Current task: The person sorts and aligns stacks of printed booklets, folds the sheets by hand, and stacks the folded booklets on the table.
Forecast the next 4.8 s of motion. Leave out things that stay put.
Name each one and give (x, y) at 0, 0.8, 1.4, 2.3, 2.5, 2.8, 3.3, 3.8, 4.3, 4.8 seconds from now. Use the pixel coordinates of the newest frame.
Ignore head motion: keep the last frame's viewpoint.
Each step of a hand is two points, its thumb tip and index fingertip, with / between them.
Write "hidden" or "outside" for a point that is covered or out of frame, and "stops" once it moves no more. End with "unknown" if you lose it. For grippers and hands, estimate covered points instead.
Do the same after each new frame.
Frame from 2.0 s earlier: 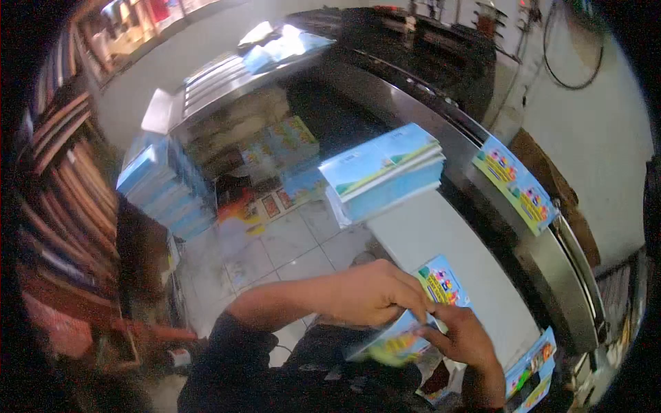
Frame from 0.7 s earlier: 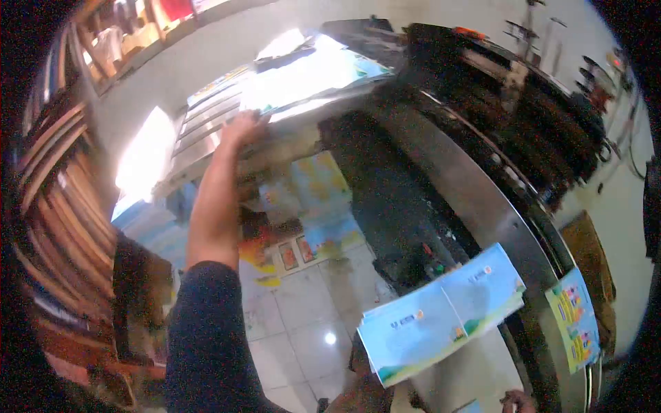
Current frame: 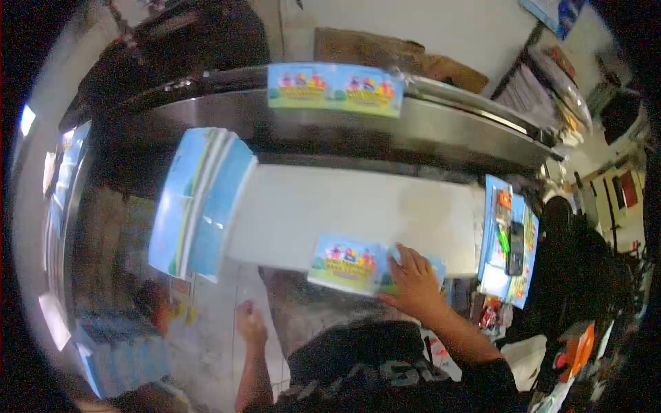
colourful cartoon-cover booklet: (374, 268) (486, 42) (221, 88) stops
bundle of light blue booklets: (188, 201) (188, 201) (188, 201) (188, 201) (188, 201) (188, 201) (188, 201) (188, 201) (188, 201) (253, 182)
left hand: (258, 308)/(252, 303) (290, 216)/(283, 207) (294, 218)/(289, 210) (360, 208)/(354, 200) (359, 207)/(352, 200) (359, 207)/(353, 199) (357, 206)/(351, 199) (359, 209)/(352, 202) (185, 254)/(179, 252) (233, 164)/(224, 180)
right hand: (383, 291)/(393, 255) (512, 92)/(505, 70) (412, 178)/(420, 176) (450, 173)/(454, 175) (449, 174)/(452, 172) (449, 175)/(452, 173) (448, 173)/(452, 171) (451, 174)/(455, 171) (355, 133)/(353, 132) (291, 142)/(293, 140)

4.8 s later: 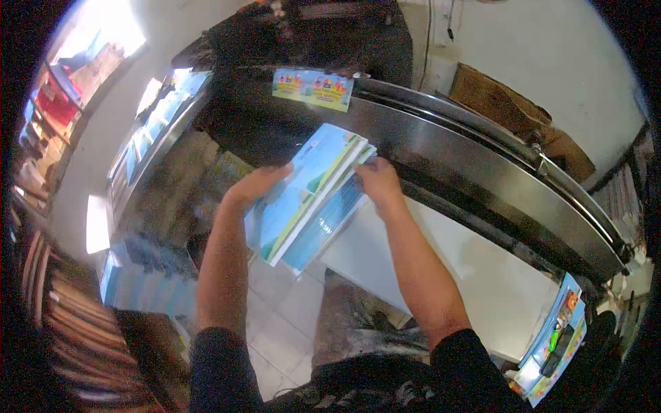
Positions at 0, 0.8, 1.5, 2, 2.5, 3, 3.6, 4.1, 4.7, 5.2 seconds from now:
bundle of light blue booklets: (308, 191) (304, 186) (366, 209) (476, 311) (471, 299) (451, 275) (430, 277) (456, 312) (470, 303) (457, 290)
left hand: (290, 169)/(283, 178) (289, 173)/(285, 177) (282, 172)/(281, 186) (298, 174)/(279, 149) (418, 291)/(409, 267) (391, 263)/(389, 253) (366, 267)/(363, 257) (413, 313)/(403, 274) (433, 310)/(426, 261) (424, 279)/(422, 247)
right hand: (354, 166)/(359, 163) (331, 156)/(335, 153) (402, 196)/(408, 176) (490, 320)/(505, 314) (486, 329)/(501, 316) (505, 332)/(529, 310) (481, 334)/(517, 303) (492, 350)/(524, 322) (495, 338)/(532, 307) (501, 334)/(530, 309)

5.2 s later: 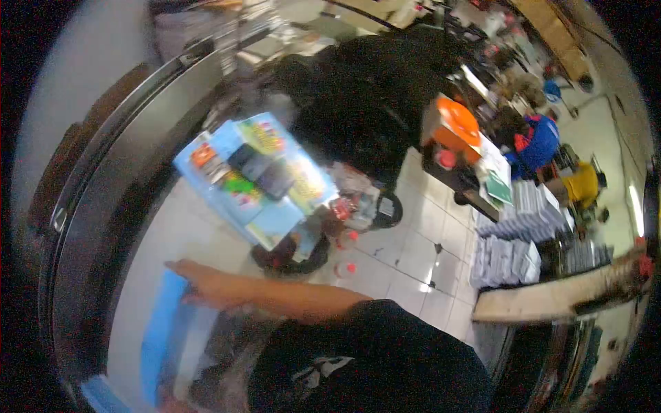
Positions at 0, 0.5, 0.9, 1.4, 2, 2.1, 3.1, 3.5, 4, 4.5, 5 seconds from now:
bundle of light blue booklets: (163, 332) (174, 334) (177, 364) (187, 345) (175, 339) (175, 339) (175, 339) (176, 347) (174, 357) (175, 359) (175, 345)
light blue booklet: hidden hidden (156, 345) (143, 311) hidden (43, 314) (54, 302) stops
light blue booklet: hidden hidden hidden hidden hidden hidden hidden hidden (144, 370) (71, 205) hidden
left hand: (157, 366)/(135, 360) (158, 375)/(146, 366) (213, 390)/(184, 381) (216, 361)/(192, 354) (153, 401)/(141, 403) (153, 400)/(142, 402) (153, 396)/(146, 397) (149, 393)/(143, 394) (145, 395)/(143, 395) (168, 390)/(138, 384) (164, 391)/(139, 385)
right hand: (188, 307)/(167, 260) (190, 350)/(180, 340) (162, 343)/(157, 343) (131, 308)/(121, 298) unknown

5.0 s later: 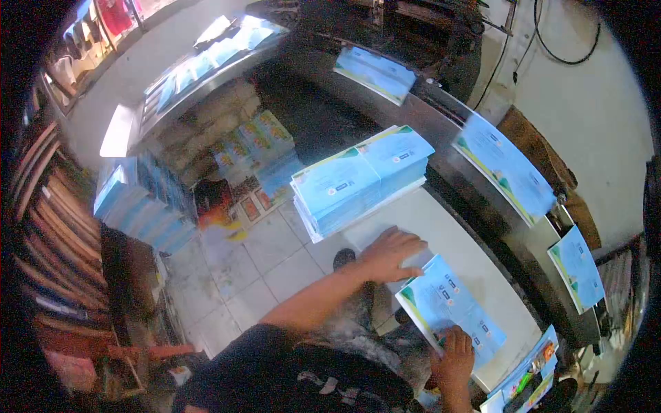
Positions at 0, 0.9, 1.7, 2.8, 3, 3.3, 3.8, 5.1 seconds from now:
light blue booklet: hidden (581, 273) (421, 87) (421, 87) (421, 87) (421, 87) (421, 87) hidden
light blue booklet: hidden hidden (546, 276) (515, 176) stops
light blue booklet: hidden hidden hidden (477, 306) (490, 302) (615, 227) (578, 261) (578, 261)
left hand: (416, 276)/(425, 244) (410, 287)/(422, 262) (409, 289)/(428, 263) (427, 263)/(429, 232) (428, 256)/(428, 229) (429, 259)/(429, 232) stops
right hand: (432, 356)/(449, 330) (565, 310)/(572, 296) (582, 296)/(584, 283) (457, 351)/(466, 328) (532, 309)/(534, 302) (613, 275)/(622, 258) (464, 333)/(484, 307) (503, 313)/(515, 297)

